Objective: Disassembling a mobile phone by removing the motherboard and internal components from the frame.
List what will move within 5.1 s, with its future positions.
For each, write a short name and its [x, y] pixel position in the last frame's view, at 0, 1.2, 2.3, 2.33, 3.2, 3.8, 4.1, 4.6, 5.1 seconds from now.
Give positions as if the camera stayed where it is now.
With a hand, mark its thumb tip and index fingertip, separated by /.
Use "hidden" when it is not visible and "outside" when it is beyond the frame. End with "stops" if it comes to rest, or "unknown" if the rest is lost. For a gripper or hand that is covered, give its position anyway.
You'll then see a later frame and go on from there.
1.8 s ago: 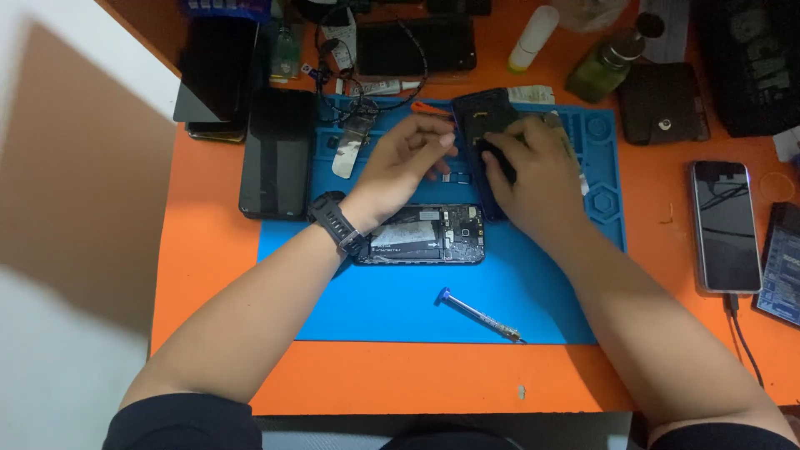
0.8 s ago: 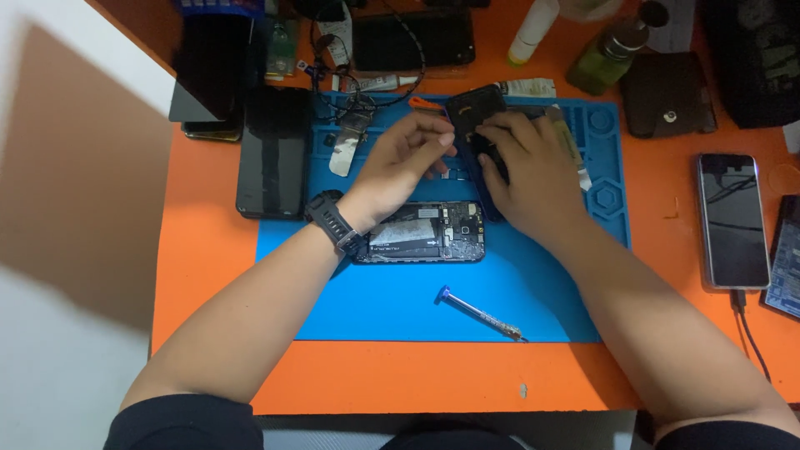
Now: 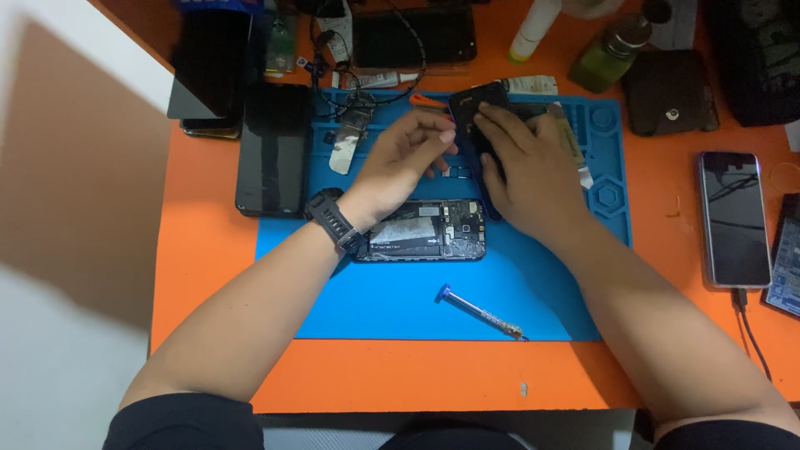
opened phone frame with battery: [419, 231] [419, 231] [435, 221] [436, 221] [426, 220] stops
phone motherboard: [464, 229] [464, 229] [472, 221] [471, 221] [440, 168] [442, 169] stops
dark phone back cover: [482, 131] [504, 137] stops
left hand: [448, 132]/[452, 129] [449, 132]/[454, 127] [442, 256]/[447, 183] [444, 256]/[448, 185] [458, 201]/[452, 161] [449, 188]/[448, 170] [452, 191]/[449, 174] [458, 196]/[451, 175] [463, 200]/[453, 178]
right hand: [487, 154]/[477, 123] [456, 187]/[454, 171] [572, 158]/[530, 143] [576, 157]/[532, 144] [635, 153]/[553, 153] [619, 141]/[536, 146] [508, 173]/[505, 153] [514, 149]/[509, 149] [469, 180]/[465, 166]

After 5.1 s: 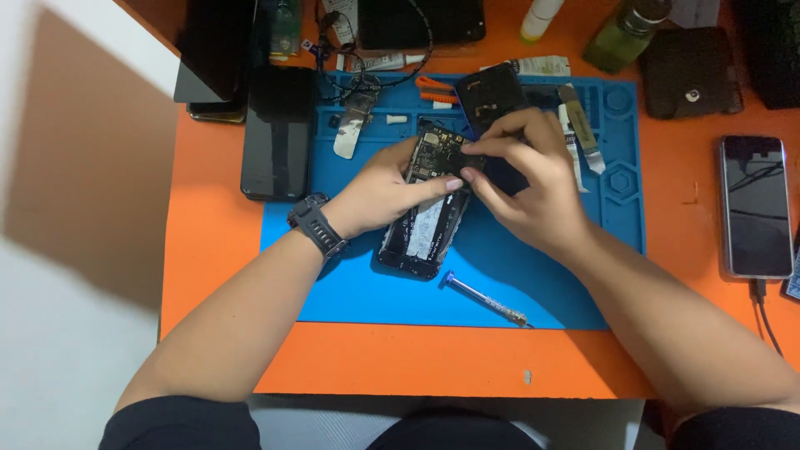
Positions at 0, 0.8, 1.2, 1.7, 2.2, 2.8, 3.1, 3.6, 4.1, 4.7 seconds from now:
opened phone frame with battery: [430, 204] [429, 205] [429, 191] [440, 190] [443, 191] stops
phone motherboard: [446, 155] [446, 152] [447, 139] [462, 141] [465, 144] [462, 144] [462, 144] [462, 144] [466, 145] [469, 147]
left hand: [463, 179]/[454, 158] [451, 190]/[449, 150] [451, 186]/[444, 132] [457, 190]/[448, 135] [460, 196]/[452, 145] [460, 194]/[449, 152] [462, 195]/[450, 151] [460, 195]/[450, 149] [462, 198]/[452, 148] [463, 199]/[451, 155]
right hand: [470, 160]/[464, 145] [583, 114]/[588, 94] [575, 148]/[531, 128] [596, 149]/[525, 136] [605, 131]/[530, 128] [597, 128]/[520, 131] [592, 128]/[517, 134] [587, 128]/[516, 137] [588, 134]/[520, 142] [606, 134]/[530, 139]

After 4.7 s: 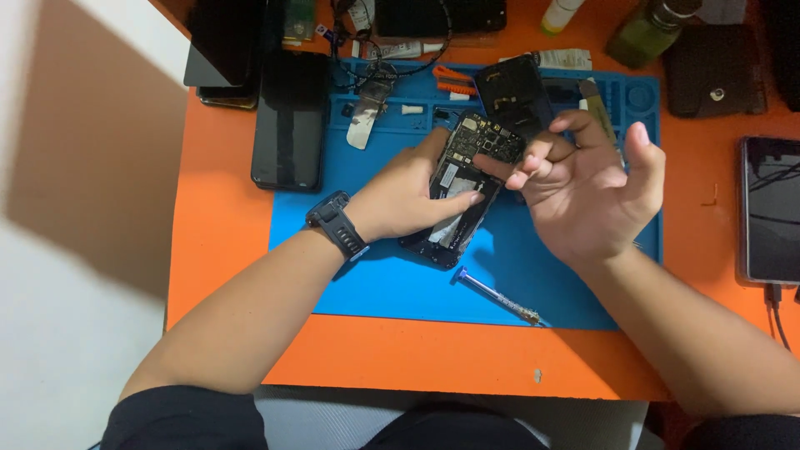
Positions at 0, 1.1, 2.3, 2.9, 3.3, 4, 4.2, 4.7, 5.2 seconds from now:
opened phone frame with battery: [462, 189] [464, 192] [464, 192] [453, 160] [457, 168] stops
phone motherboard: [486, 143] [489, 147] [487, 147] [464, 112] [471, 120] stops
left hand: [479, 195]/[468, 150] [483, 201]/[465, 157] [483, 207]/[467, 152] [467, 164]/[449, 116] [474, 174]/[463, 118] [475, 177]/[464, 120] [475, 177]/[461, 121] [475, 178]/[462, 124] [477, 178]/[463, 118]
right hand: [635, 133]/[554, 136] [633, 142]/[551, 134] [622, 141]/[538, 139] [646, 139]/[565, 126] [651, 133]/[567, 123] [657, 132]/[570, 124] [660, 127]/[573, 123] [650, 131]/[565, 124] [665, 131]/[566, 123]

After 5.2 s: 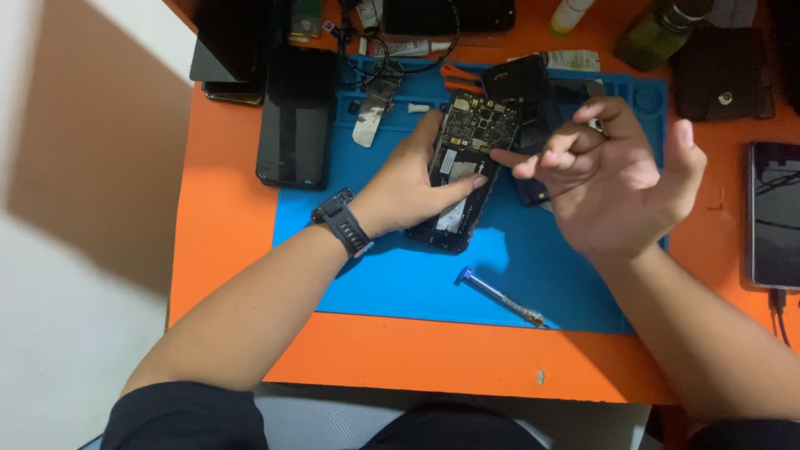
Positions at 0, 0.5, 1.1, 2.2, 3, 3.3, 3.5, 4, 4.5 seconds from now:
phone motherboard: [481, 124] [480, 125] [481, 127] [479, 129] [482, 132] [479, 132] [476, 132] [471, 108] [478, 121]
left hand: [484, 177]/[470, 117] [484, 180]/[469, 118] [484, 183]/[469, 122] [477, 164]/[468, 113] [472, 159]/[474, 117] [471, 165]/[471, 117] [481, 160]/[467, 112] [468, 162]/[453, 103] [487, 186]/[457, 96]
right hand: [678, 133]/[576, 124] [674, 135]/[572, 127] [661, 132]/[564, 124] [623, 175]/[565, 148] [610, 174]/[554, 153] [571, 162]/[560, 152] [540, 157]/[545, 148] [505, 167]/[519, 141] [506, 161]/[531, 110]

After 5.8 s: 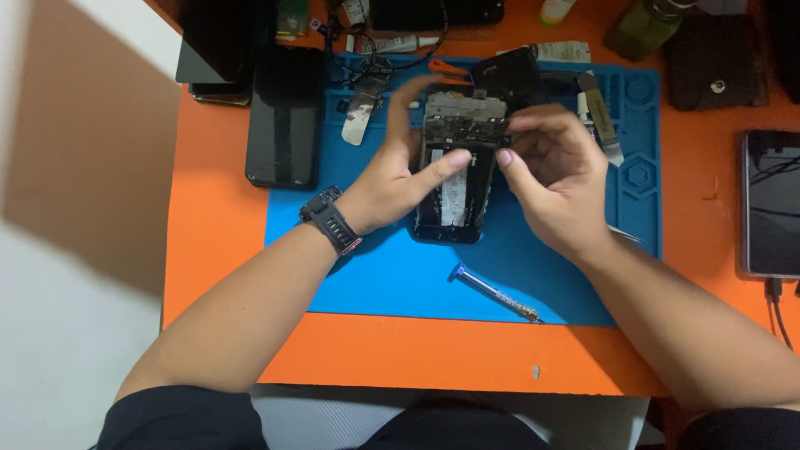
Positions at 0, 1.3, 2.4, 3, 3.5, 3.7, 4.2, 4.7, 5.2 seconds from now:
opened phone frame with battery: [458, 169] [453, 177] [450, 173] [468, 143] [443, 183] [435, 210] [429, 238] [428, 236] [433, 231]
phone motherboard: [466, 129] [461, 143] [452, 116] [433, 115] [372, 56] [413, 79] [471, 128] [472, 135] [465, 145]
left hand: [460, 158]/[440, 84] [461, 148]/[460, 141] [441, 125]/[452, 108] [429, 126]/[429, 116] [365, 74]/[366, 79] [426, 87]/[416, 89] [465, 141]/[459, 128] [455, 139]/[463, 127] [458, 156]/[459, 143]
right hand: [503, 151]/[514, 127] [489, 160]/[502, 151] [474, 179]/[515, 117] [463, 193]/[498, 110] [468, 224]/[456, 150] [468, 245]/[446, 173] [464, 264]/[429, 212] [462, 263]/[437, 218] [483, 167]/[506, 129]

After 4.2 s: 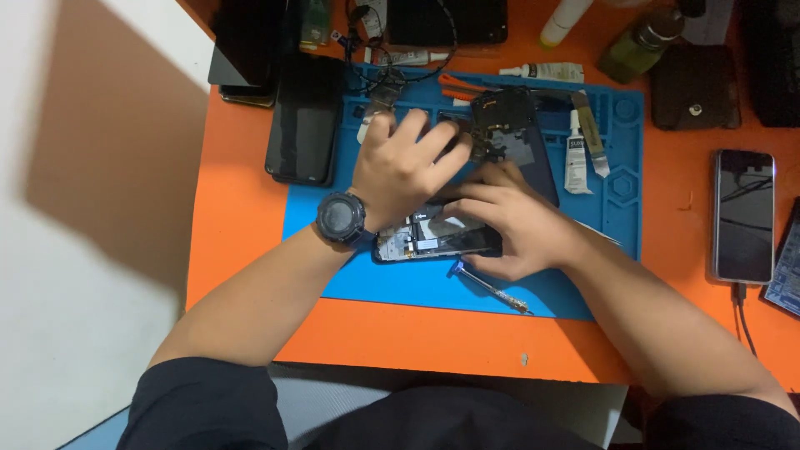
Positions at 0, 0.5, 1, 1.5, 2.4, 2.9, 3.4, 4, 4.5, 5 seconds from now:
phone motherboard: [476, 139] [477, 145] [470, 153] [460, 130] [472, 141] [465, 152] stops
left hand: [471, 150]/[466, 138] [462, 148]/[469, 138] [464, 162]/[465, 151] [444, 133]/[446, 123] [465, 171]/[469, 106] [465, 182]/[472, 116] [463, 185]/[473, 115] [463, 191]/[471, 122] [463, 179]/[466, 117] [461, 183]/[467, 121]
right hand: [464, 258]/[436, 210] [463, 258]/[442, 217] [485, 173]/[507, 140] [499, 161]/[522, 134] [485, 162]/[500, 126] [481, 176]/[493, 141] [480, 176]/[494, 140] [479, 176]/[493, 144] [481, 167]/[485, 151] [490, 168]/[482, 157]

